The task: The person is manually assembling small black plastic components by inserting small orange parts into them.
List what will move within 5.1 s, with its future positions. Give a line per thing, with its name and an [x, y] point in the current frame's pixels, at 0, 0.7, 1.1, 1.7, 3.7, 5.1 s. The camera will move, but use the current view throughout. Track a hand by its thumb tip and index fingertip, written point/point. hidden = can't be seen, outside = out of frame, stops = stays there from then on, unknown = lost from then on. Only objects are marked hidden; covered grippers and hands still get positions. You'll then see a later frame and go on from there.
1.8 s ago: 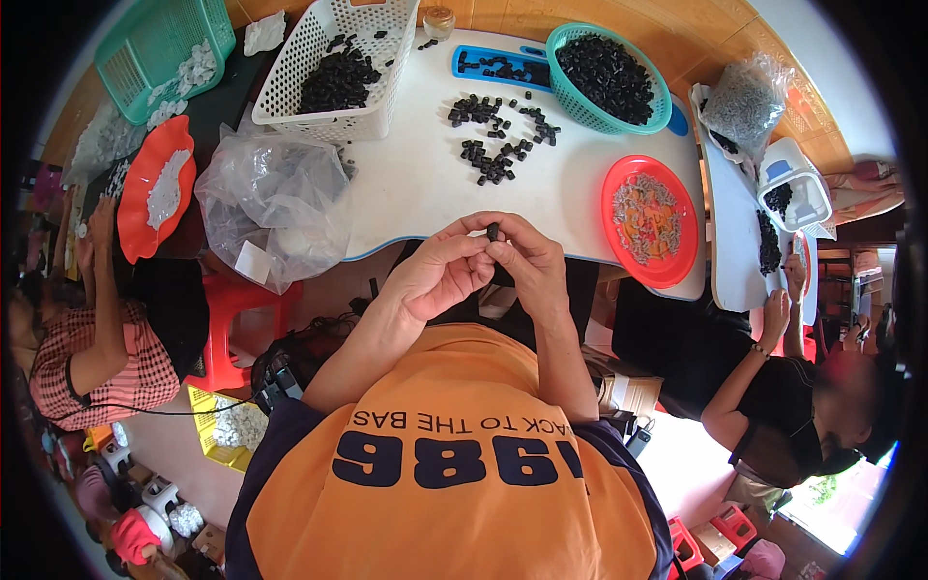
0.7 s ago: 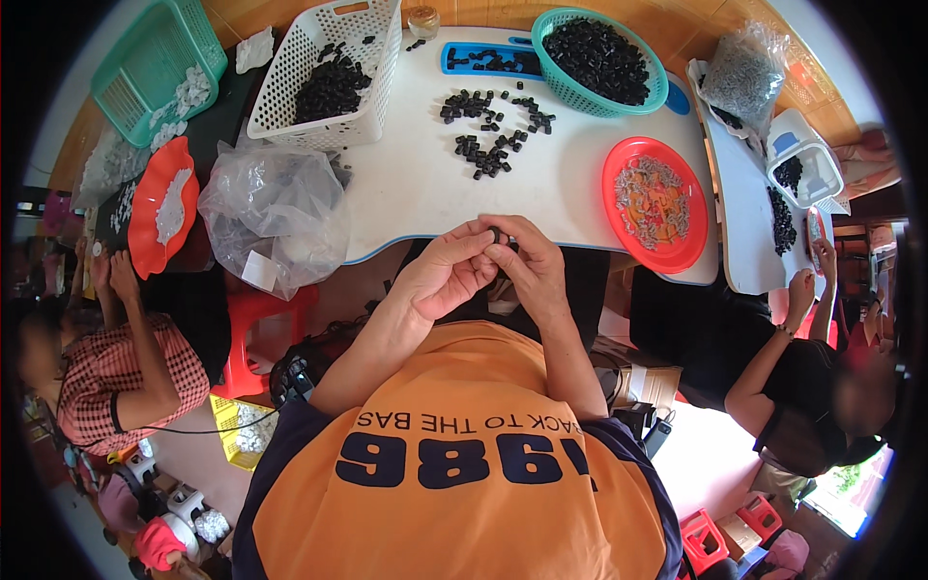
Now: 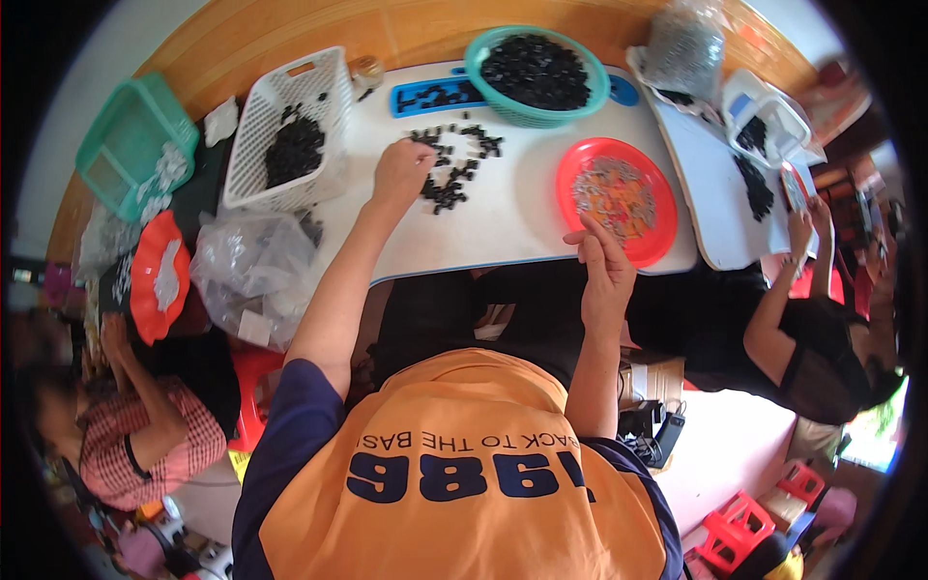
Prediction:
small black plastic component: hidden [432, 186] [474, 224] [480, 245] [412, 250] [434, 271]
left hand: [431, 163]/[428, 155] [432, 194]/[426, 188] [472, 230]/[472, 217] [478, 253]/[479, 238] [414, 261]/[409, 240] [421, 283]/[425, 261]
right hand: [588, 239]/[580, 218] [616, 201]/[619, 196] [628, 198]/[625, 195] [632, 197]/[632, 191] [452, 156]/[451, 151] [451, 277]/[445, 263]

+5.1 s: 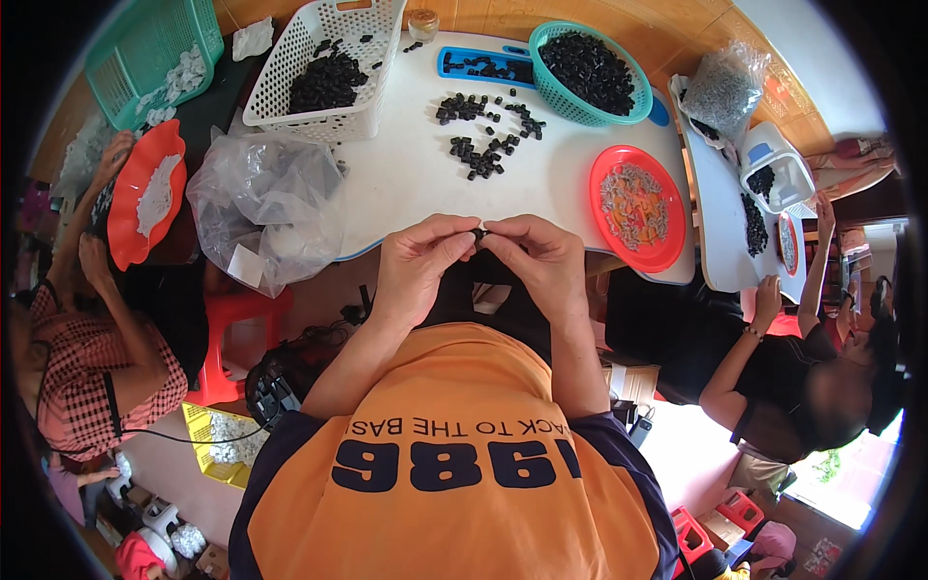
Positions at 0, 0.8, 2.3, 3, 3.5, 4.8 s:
small black plastic component: [477, 233] [468, 280] [485, 264] hidden hidden hidden
small black plastic component: hidden hidden hidden hidden [481, 120] [520, 220]
left hand: [465, 242]/[473, 221] [458, 276]/[471, 257] [469, 254]/[482, 248] [477, 124]/[476, 117] [484, 129]/[483, 118] [520, 229]/[521, 211]
right hand: [491, 243]/[487, 228] [464, 297]/[462, 267] [478, 279]/[485, 242] [588, 254]/[594, 230] [653, 243]/[655, 232] [642, 202]/[635, 200]

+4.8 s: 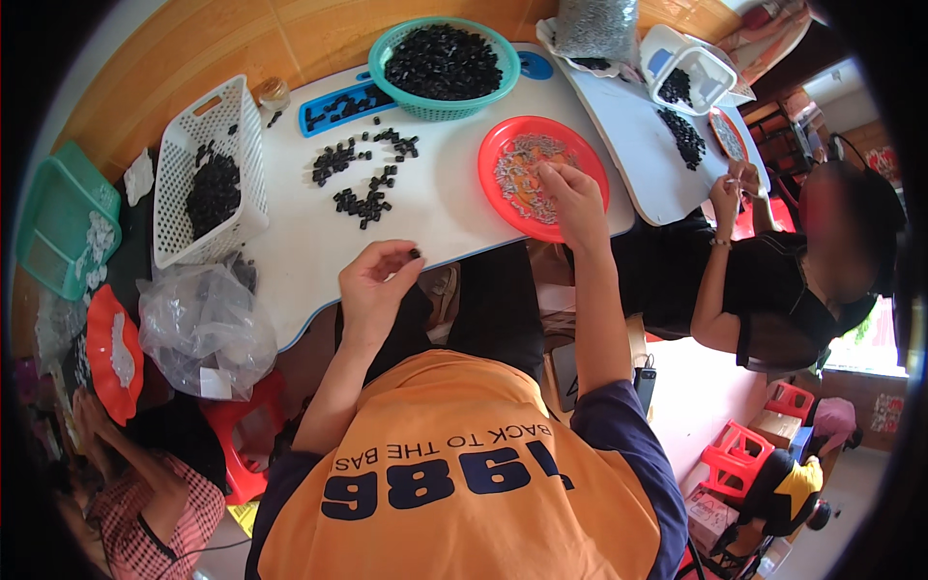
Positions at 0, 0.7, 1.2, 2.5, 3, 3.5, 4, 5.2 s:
small black plastic component: [415, 254] [404, 259] [346, 257] [363, 268] [379, 282] [389, 313] [387, 302] [252, 231]
left hand: [418, 262]/[412, 245] [409, 273]/[403, 254] [354, 268]/[347, 251] [356, 280]/[356, 262] [365, 283]/[371, 262] [381, 308]/[393, 279] [379, 310]/[386, 289] [233, 220]/[244, 203]
right hand: [539, 174]/[533, 175] [415, 256]/[412, 244] [376, 185]/[374, 176] [379, 272]/[368, 257] [387, 293]/[383, 274] [389, 336]/[374, 303] [390, 322]/[377, 292] [409, 299]/[406, 245]

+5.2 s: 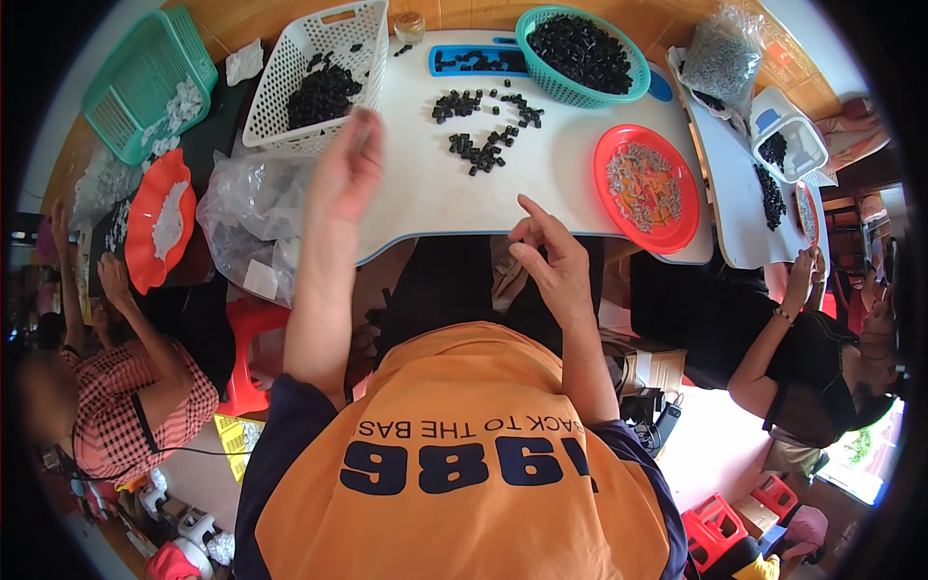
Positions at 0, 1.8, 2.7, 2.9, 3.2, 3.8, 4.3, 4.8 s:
small black plastic component: hidden [481, 207] [494, 207] [497, 207] [506, 204] [490, 226] [461, 218] [424, 210]
left hand: [348, 121]/[363, 109] [478, 216]/[476, 207] [491, 214]/[491, 203] [496, 216]/[495, 203] [504, 214]/[504, 197] [482, 233]/[483, 202] [458, 231]/[456, 209] [425, 223]/[423, 207]
right hand: [507, 251]/[520, 199] [637, 179]/[640, 173] [654, 187]/[657, 181] [657, 183]/[660, 179] [595, 190]/[594, 180] [502, 230]/[494, 197] [492, 127]/[490, 120] [490, 120]/[487, 114]

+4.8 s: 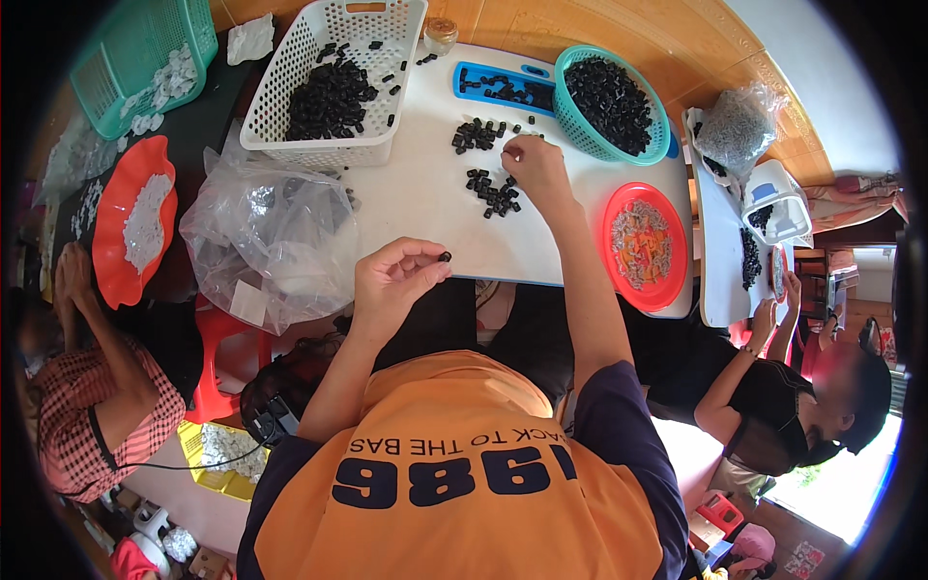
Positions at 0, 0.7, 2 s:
small black plastic component: [444, 257] [492, 270] [498, 325]
small black plastic insert: [516, 157] [499, 272] hidden
left hand: [442, 270]/[442, 253] [477, 280]/[490, 258] [484, 320]/[491, 297]
right hand: [508, 156]/[506, 149] [508, 280]/[499, 263] [489, 345]/[490, 312]

